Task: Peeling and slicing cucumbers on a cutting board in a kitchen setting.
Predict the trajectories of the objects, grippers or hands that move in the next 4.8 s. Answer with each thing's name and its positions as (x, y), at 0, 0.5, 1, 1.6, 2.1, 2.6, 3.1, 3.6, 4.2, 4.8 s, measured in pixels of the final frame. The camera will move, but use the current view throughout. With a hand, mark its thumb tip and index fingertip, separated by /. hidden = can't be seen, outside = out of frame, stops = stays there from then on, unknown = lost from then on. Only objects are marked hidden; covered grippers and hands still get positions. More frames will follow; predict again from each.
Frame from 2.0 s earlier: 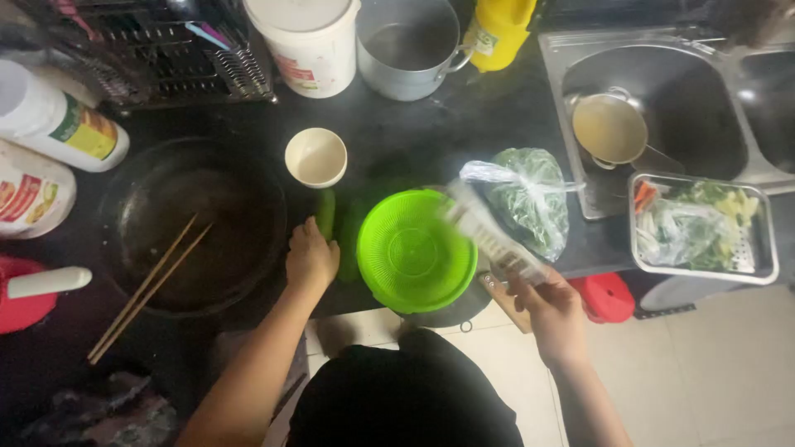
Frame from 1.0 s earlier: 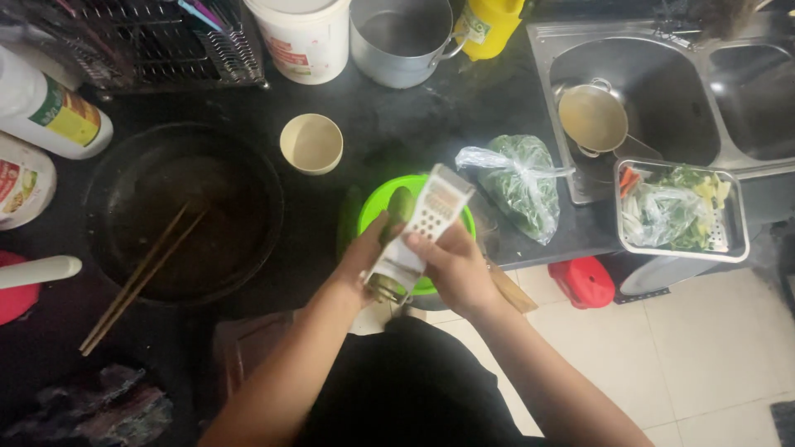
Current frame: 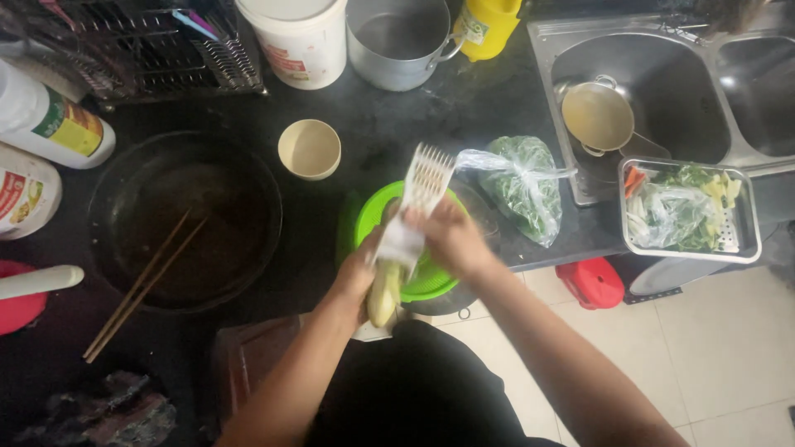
light green cucumber: (385, 288) (373, 259) (385, 270) (385, 278) (371, 259) (371, 260) (371, 261) (371, 251) (377, 261) (381, 273)
white peeler-grater: (414, 209) (442, 189) (466, 144) (461, 159) (454, 201) (456, 217) (470, 213) (440, 217) (446, 160) (425, 186)
left hand: (376, 229)/(404, 240) (362, 231)/(390, 233) (372, 242)/(399, 252) (373, 247)/(401, 254) (354, 233)/(379, 236) (360, 237)/(382, 248) (361, 238)/(383, 248) (361, 221)/(388, 221) (367, 235)/(391, 244) (373, 239)/(395, 240)
right hand: (410, 215)/(408, 199) (430, 203)/(428, 188) (450, 153)/(460, 138) (448, 164)/(450, 151) (434, 215)/(437, 200) (436, 222)/(445, 210) (460, 215)/(455, 209) (439, 218)/(443, 198) (434, 165)/(444, 154) (424, 181)/(426, 171)

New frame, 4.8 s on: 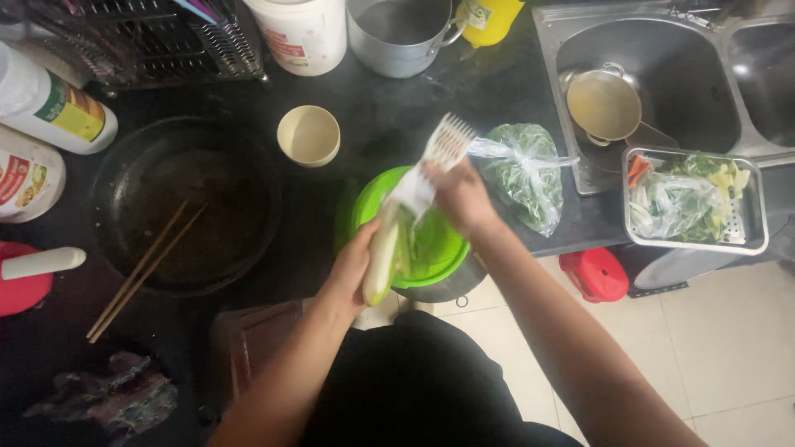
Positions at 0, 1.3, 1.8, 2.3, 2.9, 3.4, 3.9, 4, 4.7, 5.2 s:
light green cucumber: (383, 257) (371, 238) (389, 254) (385, 235) (396, 257) (382, 241) (387, 246) (388, 253) (385, 258) (368, 260)
white peeler-grater: (429, 169) (444, 174) (460, 145) (407, 225) (460, 146) (455, 188) (457, 157) (468, 145) (453, 151) (502, 161)
left hand: (375, 223)/(397, 224) (364, 214)/(389, 219) (377, 224)/(402, 227) (374, 217)/(401, 224) (379, 229)/(408, 239) (368, 212)/(399, 219) (372, 219)/(398, 231) (373, 226)/(398, 238) (370, 229)/(399, 239) (354, 235)/(383, 238)
right hand: (427, 164)/(430, 154) (436, 184)/(440, 167) (449, 151)/(458, 140) (405, 228)/(404, 207) (448, 152)/(461, 139) (448, 195)/(449, 185) (451, 156)/(454, 144) (459, 150)/(465, 140) (442, 157)/(451, 141) (500, 153)/(498, 145)

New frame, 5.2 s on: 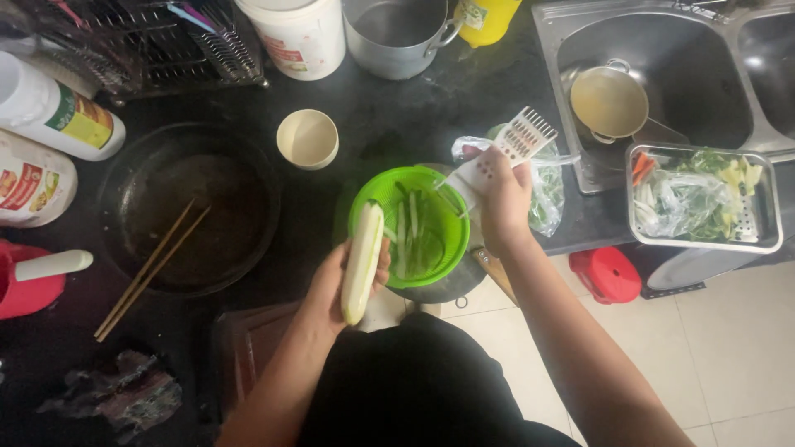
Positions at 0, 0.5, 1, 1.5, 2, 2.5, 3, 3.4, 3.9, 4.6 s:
light green cucumber: (363, 262) (333, 266) (279, 299) (295, 305) (384, 248) (434, 227) (383, 227) stops
dark green cucumber: (340, 219) (340, 219) (340, 219) (340, 219) (340, 219) (340, 219) (341, 211) (328, 224) (290, 234) (307, 300)
white peeler-grater: (497, 159) (480, 166) (478, 173) (453, 129) (535, 222) (549, 265) (521, 246) (502, 222) (456, 196) (464, 119)
green plastic colander: (409, 226) (409, 226) (401, 200) (383, 120) (385, 117) (385, 117) (385, 117) (385, 117) (385, 117) (400, 105)
left hand: (353, 238)/(382, 240) (325, 239)/(361, 245) (274, 283)/(299, 282) (309, 292)/(304, 278) (396, 240)/(370, 220) (428, 216)/(389, 200) (353, 223)/(328, 215) (333, 219)/(365, 220) (308, 221)/(331, 217) (300, 287)/(320, 279)
right hand: (494, 151)/(493, 143) (456, 189)/(482, 164) (455, 191)/(459, 194) (430, 130)/(438, 138) (516, 214)/(515, 211) (532, 258)/(536, 250) (516, 244)/(506, 240) (501, 222)/(501, 212) (434, 203)/(442, 194) (445, 125)/(449, 117)

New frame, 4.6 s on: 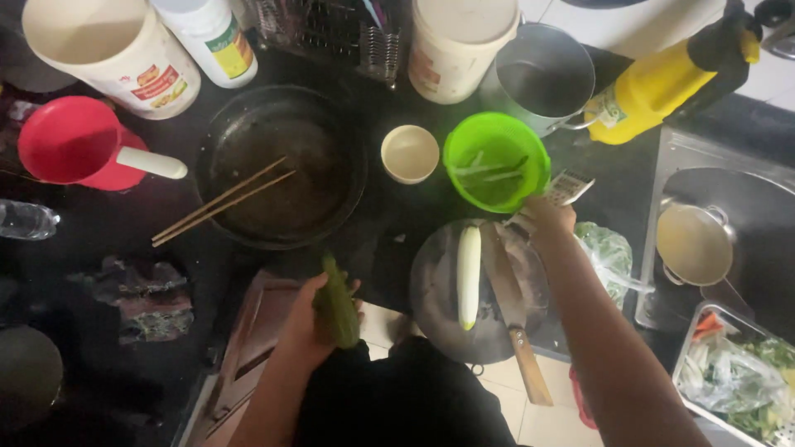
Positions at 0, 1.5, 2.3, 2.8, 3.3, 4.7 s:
dark green cucumber: (338, 302) (353, 275) (362, 268) (363, 259) (375, 261) (371, 245)
white peeler-grater: (549, 202) (385, 222) (429, 203) (447, 224) (427, 207) (415, 229)
green plastic colander: (497, 161) (390, 239) stops
left hand: (326, 278)/(345, 279) (368, 220)/(387, 222) (354, 242)/(377, 251) (360, 235)/(377, 247) (373, 228)/(390, 238) (365, 223)/(389, 226)
right hand: (529, 199)/(535, 193) (380, 231)/(378, 209) (417, 218)/(427, 193) (435, 239)/(447, 216) (425, 207)/(419, 195) (409, 239)/(410, 213)

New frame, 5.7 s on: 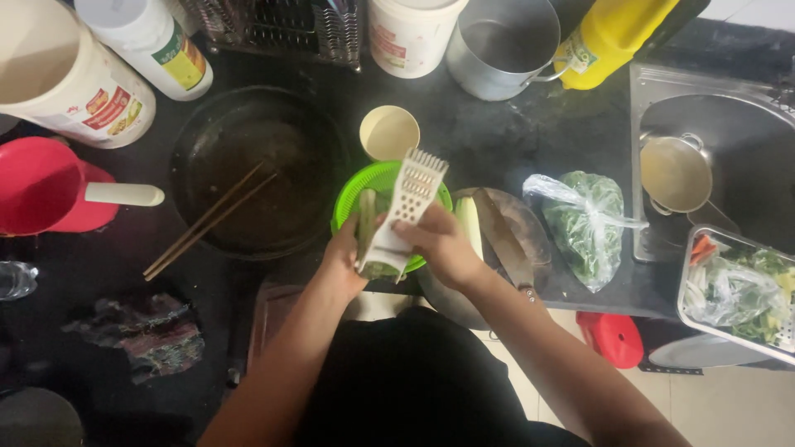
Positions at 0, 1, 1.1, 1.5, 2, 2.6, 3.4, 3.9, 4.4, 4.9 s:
dark green cucumber: (366, 231) (371, 233) (366, 232) (376, 248) (366, 240) (362, 239) (371, 244) (366, 247) stops
white peeler-grater: (402, 214) (449, 153) (422, 181) (421, 155) (396, 208) (411, 183) (397, 212) (429, 139) (417, 184) (417, 194)
left hand: (360, 213)/(380, 206) (356, 218)/(380, 216) (349, 212)/(373, 211) (362, 223)/(384, 228) (361, 214)/(383, 209) (344, 210)/(375, 216) (366, 206)/(390, 208) (355, 225)/(382, 229) (347, 221)/(370, 226) (350, 222)/(371, 225)
right hand: (399, 227)/(393, 207) (437, 169)/(445, 148) (419, 195)/(419, 170) (417, 162)/(414, 145) (393, 221)/(388, 190) (405, 201)/(403, 176) (394, 223)/(381, 206) (418, 153)/(426, 136) (410, 199)/(411, 176) (408, 211)/(411, 186)

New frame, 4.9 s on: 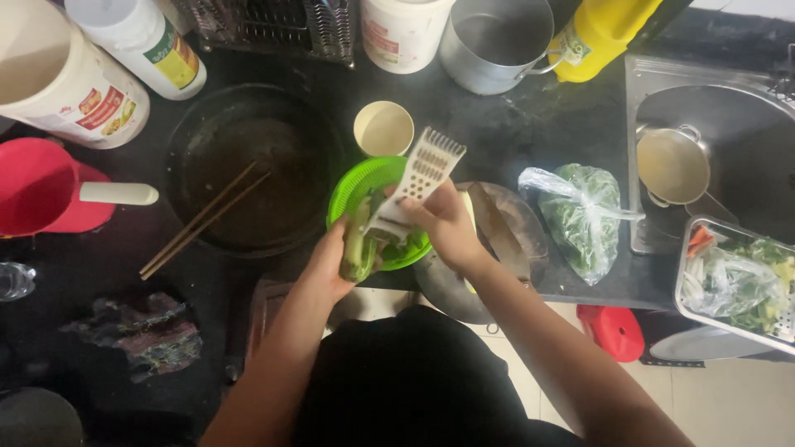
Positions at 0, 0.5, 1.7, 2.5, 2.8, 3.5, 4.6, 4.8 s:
dark green cucumber: (360, 238) (364, 237) (362, 242) (367, 233) (354, 241) (360, 249) (349, 242) (353, 216)
white peeler-grater: (414, 185) (418, 190) (409, 154) (417, 144) (452, 118) (426, 129) (490, 153) (490, 153)
left hand: (349, 215)/(370, 218) (360, 206)/(377, 209) (347, 220)/(370, 220) (352, 212)/(376, 216) (340, 222)/(366, 225) (344, 229)/(369, 233) (339, 227)/(358, 225) (355, 211)/(355, 197)
right hand: (405, 202)/(407, 177) (411, 204)/(409, 175) (404, 167)/(403, 145) (411, 155)/(411, 133) (435, 134)/(442, 110) (409, 149)/(411, 123) (500, 223)/(506, 221) (491, 275)/(529, 252)

